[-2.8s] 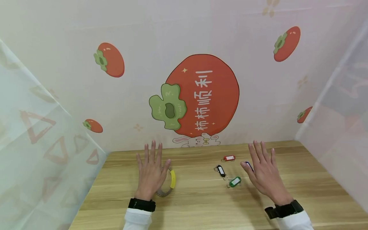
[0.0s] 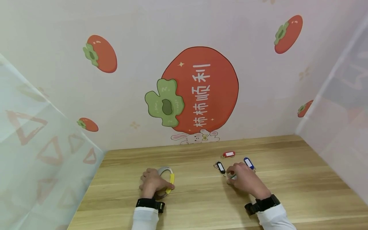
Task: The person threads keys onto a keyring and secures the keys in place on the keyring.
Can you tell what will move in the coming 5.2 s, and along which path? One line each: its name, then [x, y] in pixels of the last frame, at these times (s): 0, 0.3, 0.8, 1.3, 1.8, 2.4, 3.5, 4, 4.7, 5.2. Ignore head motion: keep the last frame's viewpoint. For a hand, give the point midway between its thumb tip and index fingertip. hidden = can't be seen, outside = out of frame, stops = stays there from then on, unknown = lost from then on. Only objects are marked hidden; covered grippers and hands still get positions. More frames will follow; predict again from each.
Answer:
metal keyring with yellow grip: [163, 181] [166, 179] [166, 162] [166, 157] [165, 158] [168, 159] [173, 162] [174, 162] [176, 163] [179, 164]
key with green tag: [233, 177] [232, 179] [233, 179] [234, 179] [231, 175] [231, 173] [233, 169] [233, 169] [233, 167] [230, 167]
left hand: [161, 183] [165, 182] [165, 163] [165, 157] [165, 158] [167, 159] [173, 159] [174, 161] [176, 161] [176, 165]
right hand: [225, 179] [227, 183] [227, 183] [227, 174] [229, 167] [230, 165] [232, 161] [230, 159] stops

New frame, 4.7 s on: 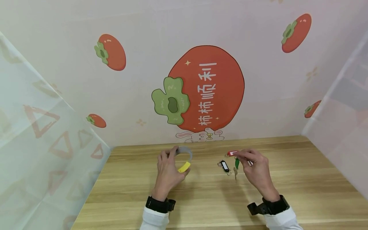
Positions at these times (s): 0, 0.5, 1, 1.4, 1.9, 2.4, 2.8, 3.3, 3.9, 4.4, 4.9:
metal keyring with yellow grip: [181, 160] [184, 161] [186, 163] [186, 164] [186, 164] [187, 164] [189, 164] [192, 165] [198, 168] [201, 169] [203, 170]
key with green tag: [237, 165] [234, 165] [235, 165] [234, 166] [232, 168] [236, 168] [231, 167] [227, 168] [223, 171] [221, 171] [218, 173]
left hand: [181, 159] [181, 162] [180, 165] [180, 165] [180, 165] [180, 165] [181, 165] [185, 166] [192, 169] [195, 170] [196, 172]
right hand: [234, 157] [233, 156] [231, 159] [231, 159] [231, 159] [231, 162] [230, 161] [228, 161] [224, 164] [222, 164] [218, 166]

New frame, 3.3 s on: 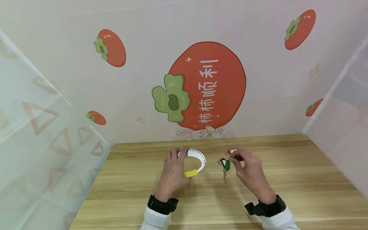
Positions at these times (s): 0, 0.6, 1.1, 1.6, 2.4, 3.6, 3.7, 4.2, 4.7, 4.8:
metal keyring with yellow grip: [192, 163] [199, 166] [201, 167] [203, 168] [202, 169] [203, 162] stops
key with green tag: [227, 167] [223, 169] [222, 170] [219, 171] hidden hidden hidden [208, 162] [210, 166] [209, 166]
left hand: [185, 164] [193, 167] [195, 169] [196, 170] [197, 170] [198, 163] [198, 162] [195, 160] [198, 161] [198, 162]
right hand: [229, 160] [224, 163] [223, 163] [218, 164] [213, 164] [210, 156] stops

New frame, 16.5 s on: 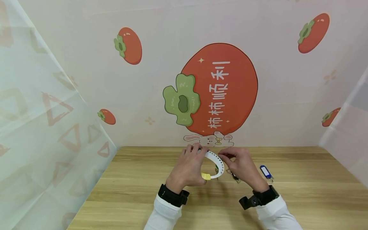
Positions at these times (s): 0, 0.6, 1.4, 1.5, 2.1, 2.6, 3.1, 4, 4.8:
key with green tag: [217, 169] [216, 167] [216, 168] [216, 168] [211, 164] stops
key with black tag: [235, 175] [235, 175] [235, 175] [235, 175] [235, 175] [235, 175] [231, 169] [234, 166] [232, 164]
right hand: [216, 158] [217, 157] [218, 157] [220, 157] [235, 172] [239, 181] [236, 169] [233, 157] [231, 154]

